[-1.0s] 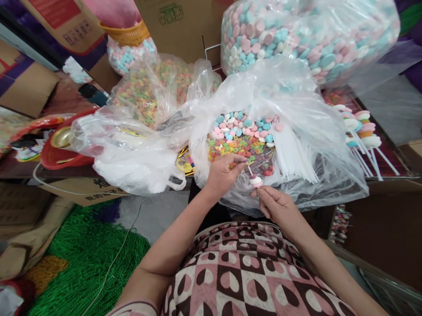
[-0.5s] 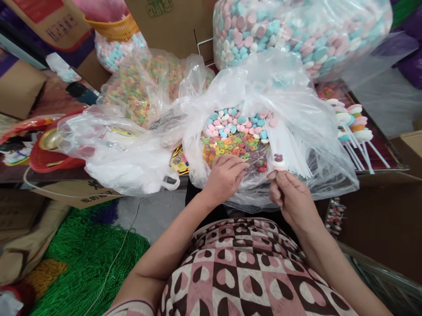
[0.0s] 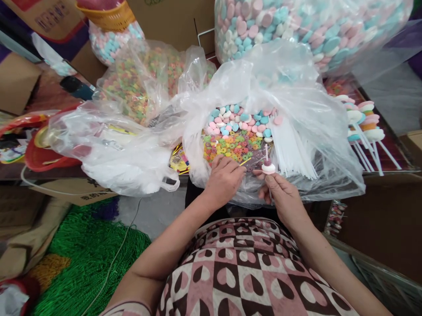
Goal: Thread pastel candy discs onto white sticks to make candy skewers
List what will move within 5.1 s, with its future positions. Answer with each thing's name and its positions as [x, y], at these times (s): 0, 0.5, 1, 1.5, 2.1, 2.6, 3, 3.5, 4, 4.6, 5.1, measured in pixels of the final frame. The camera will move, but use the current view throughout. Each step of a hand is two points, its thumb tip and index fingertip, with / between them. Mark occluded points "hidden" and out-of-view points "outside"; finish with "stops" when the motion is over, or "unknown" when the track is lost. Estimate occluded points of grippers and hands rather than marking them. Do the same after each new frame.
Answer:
white stick with stacked candies: [268, 169] [281, 167] [283, 166] [293, 166] [286, 167] [265, 174] [262, 176] [277, 169] [271, 171] stops
left hand: [244, 174]/[244, 173] [246, 166]/[245, 165] [252, 163]/[250, 164] [264, 166]/[266, 165] [250, 154]/[250, 155] [262, 150]/[255, 150] [259, 152]/[252, 150] [241, 157]/[242, 158] [223, 131]/[224, 134] [222, 136]/[223, 138] [225, 136]/[226, 134]
right hand: [265, 175]/[257, 178] [275, 172]/[267, 175] [278, 171]/[271, 176] [284, 171]/[276, 175] [281, 171]/[273, 175] [264, 181]/[254, 188] [261, 182]/[252, 188] [273, 177]/[264, 182] [269, 177]/[260, 182] stops

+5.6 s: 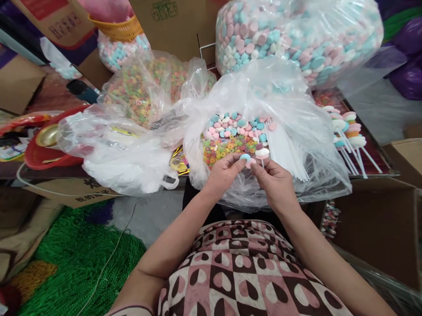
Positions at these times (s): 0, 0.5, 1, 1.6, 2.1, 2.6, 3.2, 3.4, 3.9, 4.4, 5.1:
white stick with stacked candies: [262, 154] [264, 156] [266, 155] [261, 177] [259, 181] [254, 182] [279, 171] [279, 174] [269, 176] [264, 177] [273, 191]
blue and pink candy disc pair: [247, 160] [251, 165] [253, 164] [243, 157] [243, 159] [243, 167] [276, 161] [276, 163] [265, 165] [258, 166] [267, 181]
green gummy ring: hidden hidden hidden hidden hidden hidden hidden hidden hidden [249, 153] [261, 156]
left hand: [249, 158]/[249, 160] [255, 164]/[251, 165] [257, 166]/[254, 163] [247, 156]/[243, 156] [244, 161]/[245, 156] [241, 167]/[245, 164] [244, 158]/[249, 154] [244, 154]/[243, 155] [246, 155]/[247, 156] [253, 155]/[248, 153] [261, 158]/[262, 160]
right hand: [251, 162]/[249, 164] [253, 164]/[253, 168] [254, 165]/[256, 169] [262, 187]/[251, 188] [259, 191]/[251, 194] [254, 192]/[245, 197] [272, 176]/[266, 181] [273, 178]/[267, 183] [266, 181]/[260, 187] [262, 183]/[254, 189] [271, 197]/[263, 204]

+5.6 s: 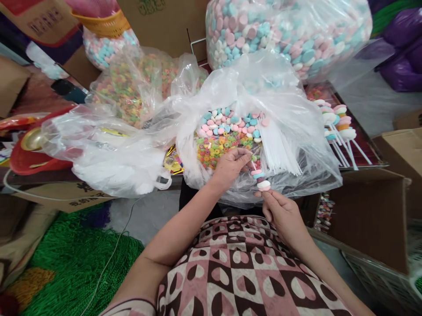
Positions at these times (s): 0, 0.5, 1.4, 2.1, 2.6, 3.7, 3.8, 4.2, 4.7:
white stick with stacked candies: [263, 184] [262, 185] [272, 179] [251, 179] [253, 177] [251, 173] [257, 171] [259, 173] [255, 174]
blue and pink candy disc pair: [258, 174] [258, 175] [270, 169] [245, 171] [250, 168] [249, 168] [256, 166] [257, 167] [252, 169]
green gummy ring: [249, 154] [256, 168] [269, 163] [243, 165] [249, 164] [247, 163] [255, 161] [256, 161] [251, 163]
orange gummy ring: hidden hidden hidden [238, 155] [247, 160] [246, 160] [254, 158] [256, 158] [250, 161]
left hand: [255, 152]/[250, 155] [258, 165]/[261, 167] [226, 164]/[228, 164] [239, 153]/[235, 156] [246, 160]/[245, 158] [243, 152]/[248, 156] [234, 142]/[240, 141] [218, 130]/[217, 128] [213, 133]/[216, 133]
right hand: [262, 190]/[255, 197] [259, 191]/[255, 200] [267, 185]/[262, 191] [249, 186]/[243, 193] [250, 184]/[247, 191] [255, 180]/[250, 187] [259, 178]/[253, 186] [262, 180]/[256, 187] [258, 182]/[254, 191]

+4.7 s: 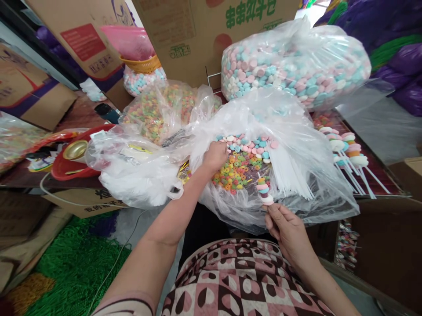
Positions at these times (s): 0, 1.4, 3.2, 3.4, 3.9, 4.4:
white stick with stacked candies: [265, 194] [260, 173] [256, 191] [252, 190] [303, 178] [345, 156]
blue and pink candy disc pair: [262, 189] [258, 167] [254, 187] [250, 187] [300, 173] hidden
green gummy ring: [261, 183] [257, 162] hidden hidden hidden hidden
orange gummy ring: [260, 181] [257, 159] [250, 181] [246, 182] [295, 166] hidden
blue and pink candy disc pair: hidden [254, 188] [247, 176] [242, 177] [291, 160] hidden
left hand: [225, 151]/[227, 152] [261, 191]/[255, 183] [250, 180]/[243, 168] [237, 166]/[242, 165] [243, 158]/[252, 159] [237, 169]/[237, 166]
right hand: [269, 203]/[265, 212] [257, 182]/[258, 191] [261, 206]/[257, 206] [261, 204]/[255, 206] [317, 198]/[295, 204] [342, 155]/[336, 159]

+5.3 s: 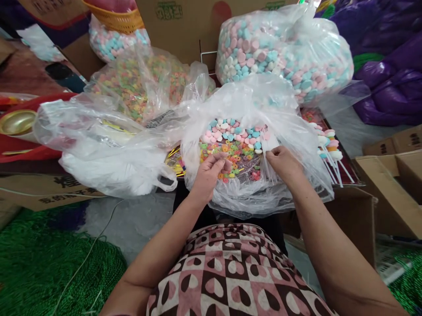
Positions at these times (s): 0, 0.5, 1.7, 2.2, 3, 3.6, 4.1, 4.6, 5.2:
white stick: [269, 153] [268, 203] [290, 181] [291, 197] [282, 193] [284, 194] [284, 194] [276, 189] [277, 186]
blue candy disc: hidden hidden hidden hidden hidden hidden hidden [260, 171] [247, 168]
left hand: [228, 158]/[227, 156] [246, 163]/[246, 159] [252, 163]/[256, 163] [255, 145]/[256, 144] [256, 144]/[256, 146] [257, 149]/[256, 145] [260, 147]/[257, 148] [260, 169]/[259, 172] [248, 166]/[245, 168]
right hand: [269, 152]/[268, 157] [255, 188]/[251, 189] [286, 177]/[281, 167] [288, 186]/[278, 179] [276, 181]/[268, 177] [279, 180]/[270, 177] [279, 181]/[271, 178] [261, 167]/[257, 175] [256, 172]/[258, 171]

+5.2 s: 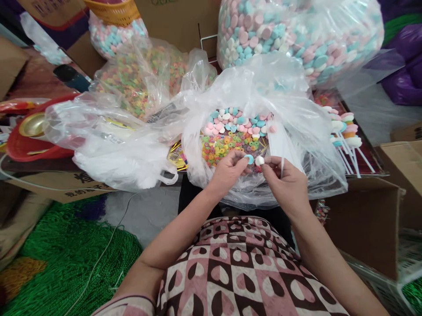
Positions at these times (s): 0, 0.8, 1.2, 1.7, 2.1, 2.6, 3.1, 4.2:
white stick: [281, 177] [267, 186] [266, 196] [272, 202] [262, 192] [261, 182] [273, 178] [267, 181]
blue candy disc: [249, 160] [243, 158] [247, 159] [251, 163] [240, 155] [256, 175] [268, 167] [262, 170]
white candy disc: [260, 161] [245, 161] [248, 161] [254, 166] [241, 157] [257, 178] [270, 170] [263, 174]
left hand: [250, 158]/[247, 160] [252, 158]/[241, 156] [253, 160]/[247, 156] [257, 167]/[255, 164] [247, 157]/[243, 153] [259, 177]/[265, 172] [236, 148]/[237, 148] [234, 154]/[237, 156]
right hand: [259, 163]/[261, 162] [263, 174]/[249, 172] [255, 181]/[244, 181] [257, 180]/[246, 184] [256, 185]/[247, 188] [260, 178]/[255, 187] [271, 176]/[264, 179] [266, 178]/[259, 184]

